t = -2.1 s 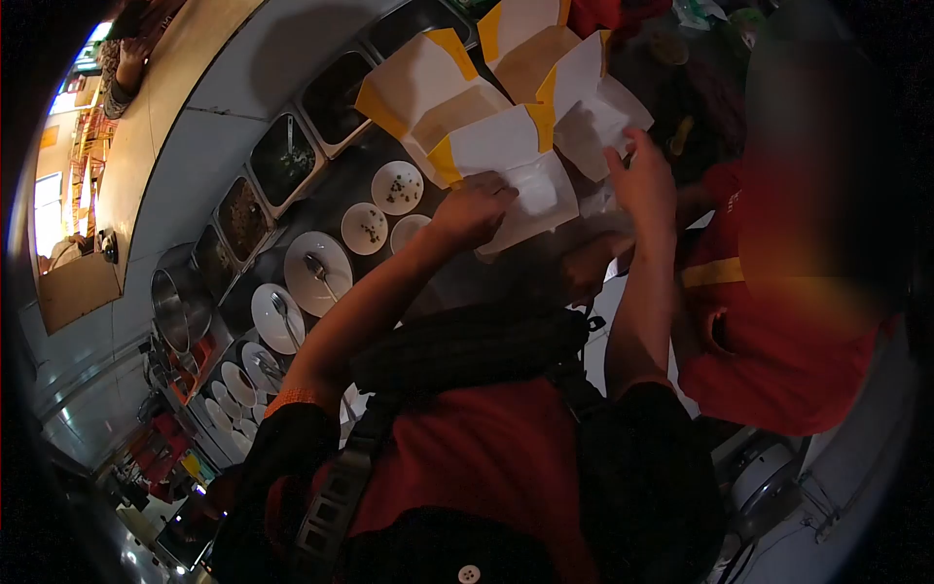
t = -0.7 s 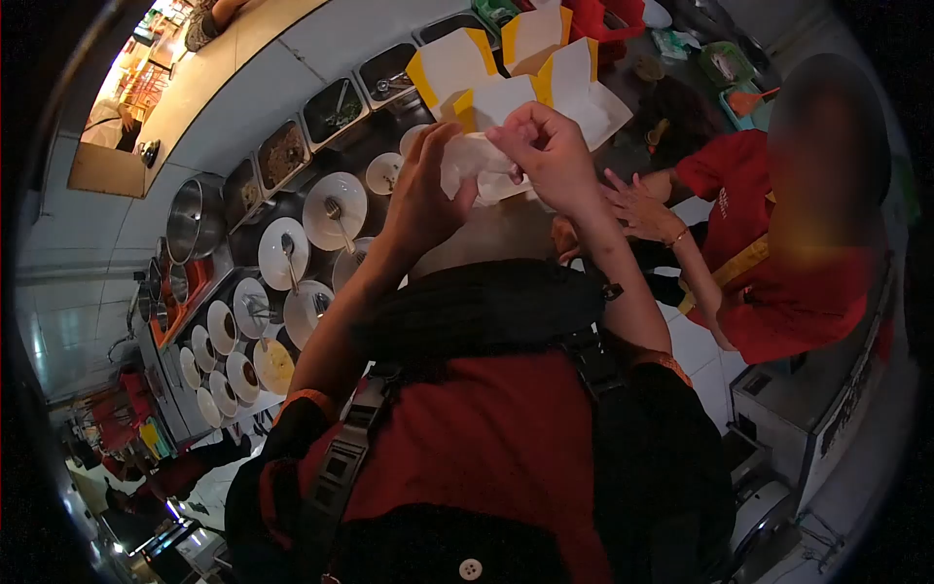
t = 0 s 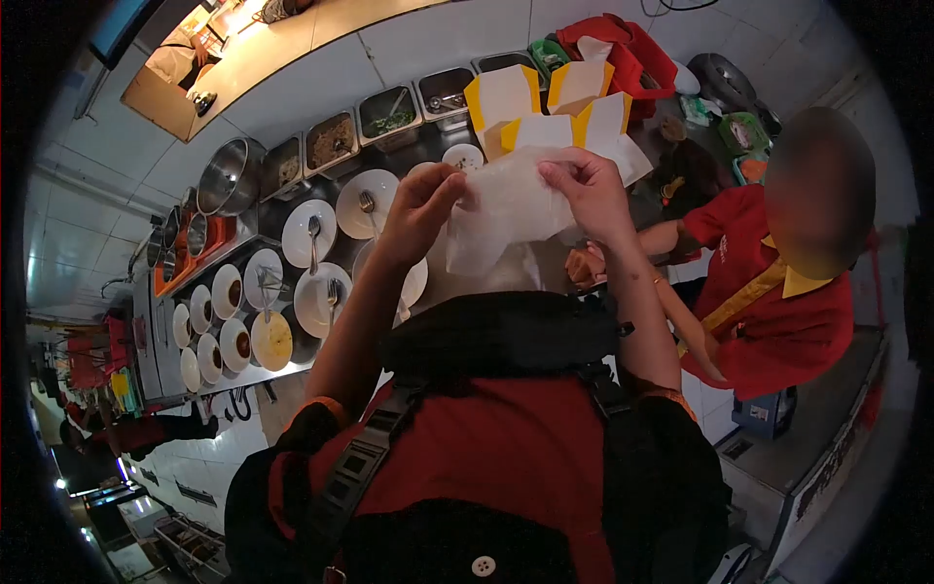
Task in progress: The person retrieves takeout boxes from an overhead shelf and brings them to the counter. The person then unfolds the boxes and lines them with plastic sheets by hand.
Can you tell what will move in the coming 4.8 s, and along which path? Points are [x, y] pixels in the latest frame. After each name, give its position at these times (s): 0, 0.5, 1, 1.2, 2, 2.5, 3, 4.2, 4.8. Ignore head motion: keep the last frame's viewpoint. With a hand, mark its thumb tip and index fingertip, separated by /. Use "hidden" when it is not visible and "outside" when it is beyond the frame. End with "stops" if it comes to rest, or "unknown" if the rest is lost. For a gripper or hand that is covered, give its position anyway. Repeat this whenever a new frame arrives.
translucent plastic sheet: [508, 204] [438, 277] [452, 274] [448, 271] [501, 182] [483, 173] [496, 204] [534, 230] [512, 167]
translucent plastic sheet: hidden hidden hidden hidden [413, 224] [375, 214] [359, 193] [302, 345] [455, 247]
left hand: [457, 172]/[469, 189] [461, 101]/[477, 118] [467, 148]/[467, 151] [438, 152]/[465, 158] [336, 180]/[343, 184] [290, 123]/[297, 151] [288, 89]/[283, 118] [345, 231]/[344, 233] [503, 153]/[501, 157]
right hand: [542, 166]/[538, 159] [375, 224]/[345, 178] [428, 168]/[426, 149] [435, 191]/[436, 184] [511, 104]/[517, 105] [545, 48]/[479, 75] [471, 98]/[470, 75] [518, 180]/[525, 179] [508, 70]/[517, 70]

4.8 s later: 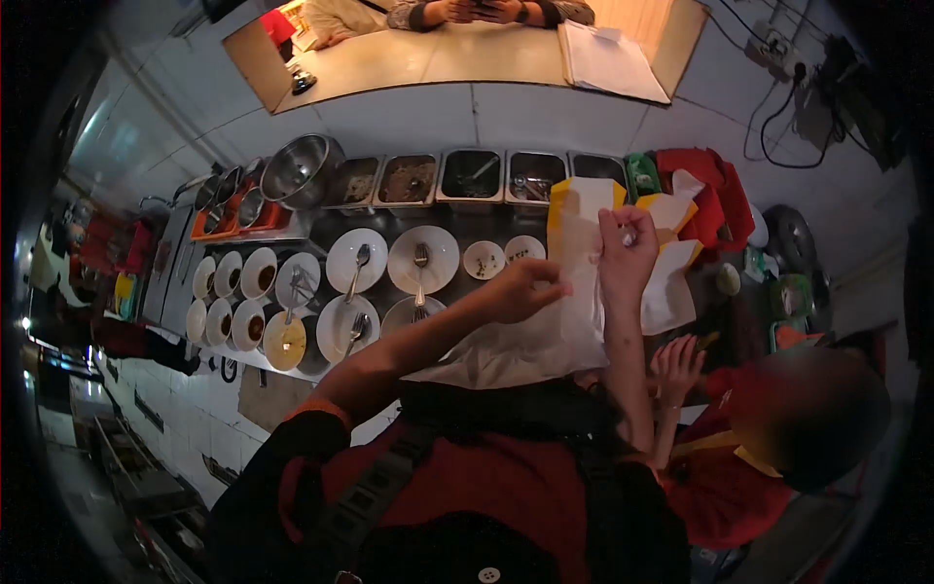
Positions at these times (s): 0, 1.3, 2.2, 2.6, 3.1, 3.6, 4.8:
translucent plastic sheet: [569, 314] [594, 211] [589, 231] [584, 238] [611, 233] stops
translucent plastic sheet: [489, 358] [543, 226] [520, 268] [539, 271] [518, 267] [570, 204] [655, 231]
left hand: [567, 289]/[562, 288] [571, 167]/[567, 174] [554, 234]/[543, 232] [556, 238]/[548, 235] [553, 233]/[548, 221] [581, 181]/[582, 158] [627, 221]/[626, 212]
right hand: [603, 209]/[612, 212] [592, 195]/[598, 182] [624, 231]/[624, 236] [624, 217]/[629, 207] [571, 216]/[581, 208] [590, 178]/[594, 181] [690, 225]/[690, 227]

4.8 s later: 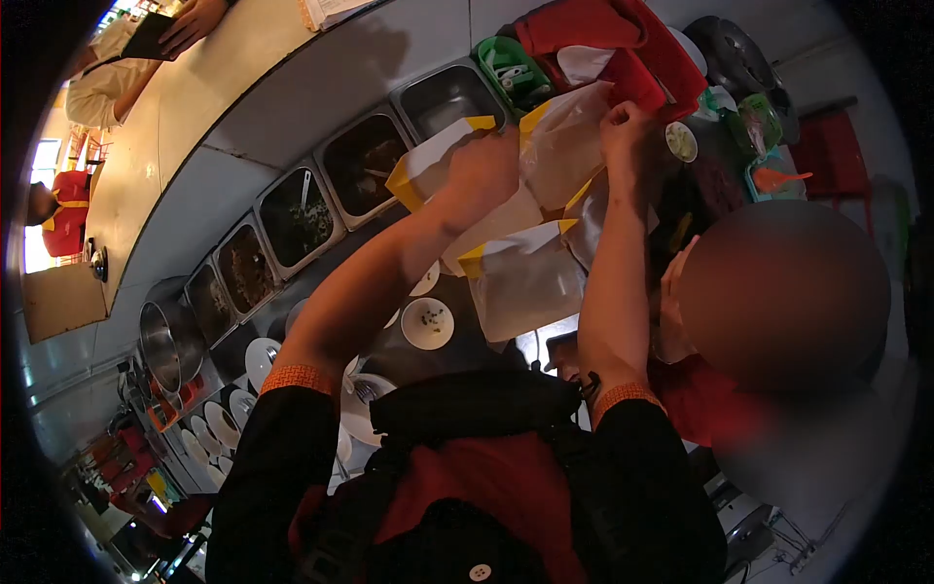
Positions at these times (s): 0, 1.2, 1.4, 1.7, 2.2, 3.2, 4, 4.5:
translucent plastic sheet: [563, 149] [580, 137] [581, 154] [591, 159] [577, 161] [578, 158] [577, 162] [579, 153]
yellow and white takeout box: [590, 219] [590, 219] [590, 219] [590, 219] [619, 227] [616, 226] [614, 219] [617, 195]
left hand: [516, 157]/[509, 144] [582, 131]/[580, 104] [583, 127]/[593, 114] [591, 132]/[605, 119] [574, 148]/[588, 139] [558, 178]/[579, 163] [561, 173]/[580, 165] [559, 185]/[572, 174]
right hand: [611, 114]/[611, 116] [610, 120]/[617, 123] [619, 134]/[636, 126] [624, 154]/[654, 133] [636, 168]/[659, 145] [641, 175]/[656, 152] [648, 167]/[656, 153] [665, 146]/[669, 139]

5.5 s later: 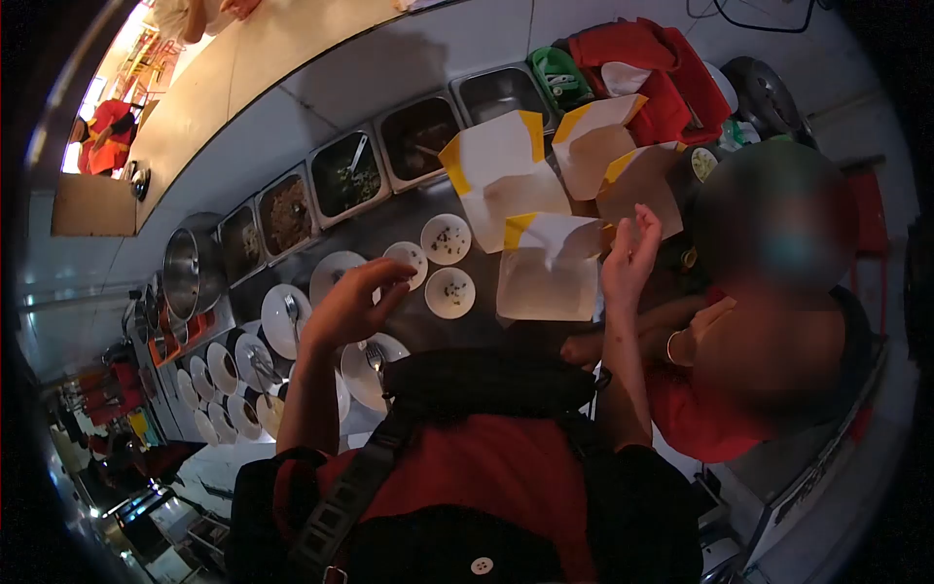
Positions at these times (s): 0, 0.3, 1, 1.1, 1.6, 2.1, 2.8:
translucent plastic sheet: [518, 197] [518, 197] [518, 197] [518, 197] [518, 197] [520, 199] [522, 222]
left hand: [401, 286]/[409, 273] [394, 394]/[397, 378] [386, 453]/[383, 434] [387, 446]/[385, 428] [478, 225]/[480, 223] [538, 213]/[550, 190] [429, 380]/[433, 359]
right hand: [627, 216]/[639, 203] [549, 303]/[564, 284] [518, 306]/[535, 279] [526, 302]/[539, 282] [506, 373]/[505, 366] [504, 373]/[507, 370] [509, 371]/[514, 369]

